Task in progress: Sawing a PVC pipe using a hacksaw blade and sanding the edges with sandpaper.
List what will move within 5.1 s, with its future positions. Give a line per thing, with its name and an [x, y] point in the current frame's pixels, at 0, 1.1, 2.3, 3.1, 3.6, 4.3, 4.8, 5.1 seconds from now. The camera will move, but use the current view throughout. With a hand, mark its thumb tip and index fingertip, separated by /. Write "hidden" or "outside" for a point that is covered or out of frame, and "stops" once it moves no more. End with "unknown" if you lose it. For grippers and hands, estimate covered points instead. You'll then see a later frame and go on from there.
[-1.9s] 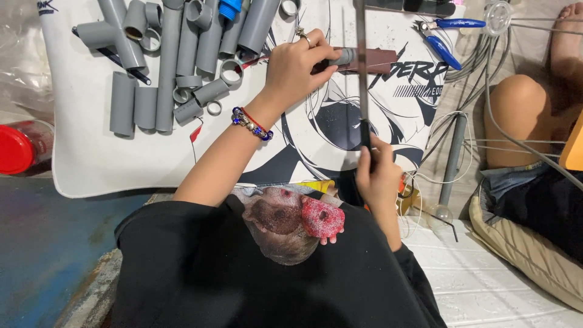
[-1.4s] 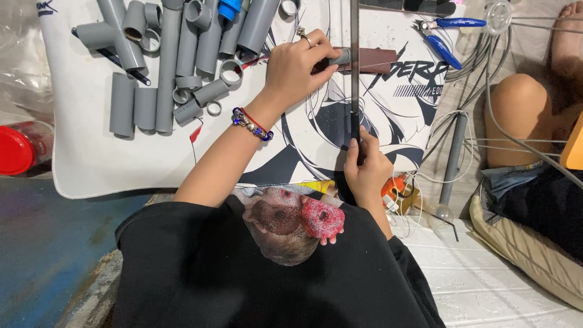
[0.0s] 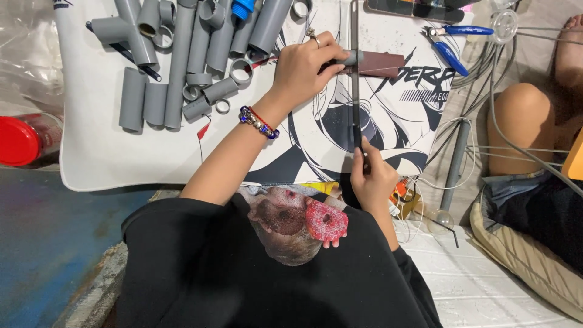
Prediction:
hacksaw blade with black handle: [355, 82] [357, 101] [362, 96] [410, 91] [360, 69] [357, 75] [356, 93] [424, 119]
right hand: [360, 151]/[361, 143] [366, 162]/[369, 154] [374, 162]/[376, 154] [399, 168]/[408, 158] [358, 144]/[364, 129] [355, 147]/[361, 135] [358, 165]/[361, 153] [418, 200]/[425, 189]

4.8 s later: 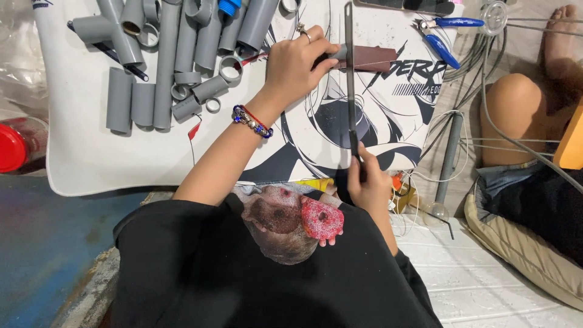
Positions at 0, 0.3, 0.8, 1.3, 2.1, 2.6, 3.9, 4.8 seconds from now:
hacksaw blade with black handle: [351, 88] [419, 114] [372, 62] [357, 46] [350, 56] [349, 72] [351, 71] [351, 86]
right hand: [354, 161]/[357, 149] [415, 194]/[421, 184] [354, 134]/[364, 142] [352, 121]/[358, 115] [341, 128]/[352, 129] [338, 145]/[349, 145] [344, 145]/[354, 146] [350, 156]/[358, 156]

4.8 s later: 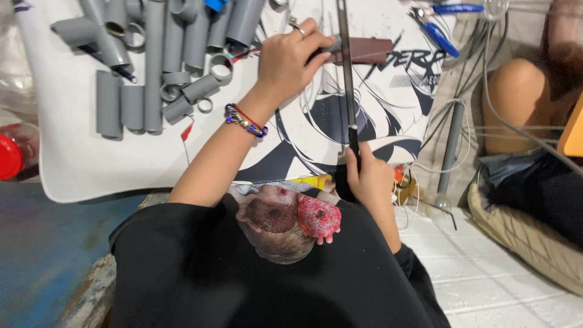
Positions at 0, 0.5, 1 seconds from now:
hacksaw blade with black handle: [348, 80] [346, 65] [344, 70]
left hand: [332, 50]/[328, 42] [335, 53]/[334, 54] [334, 55]/[335, 49]
right hand: [348, 152]/[357, 151] [350, 134]/[357, 136] [348, 138]/[354, 144]

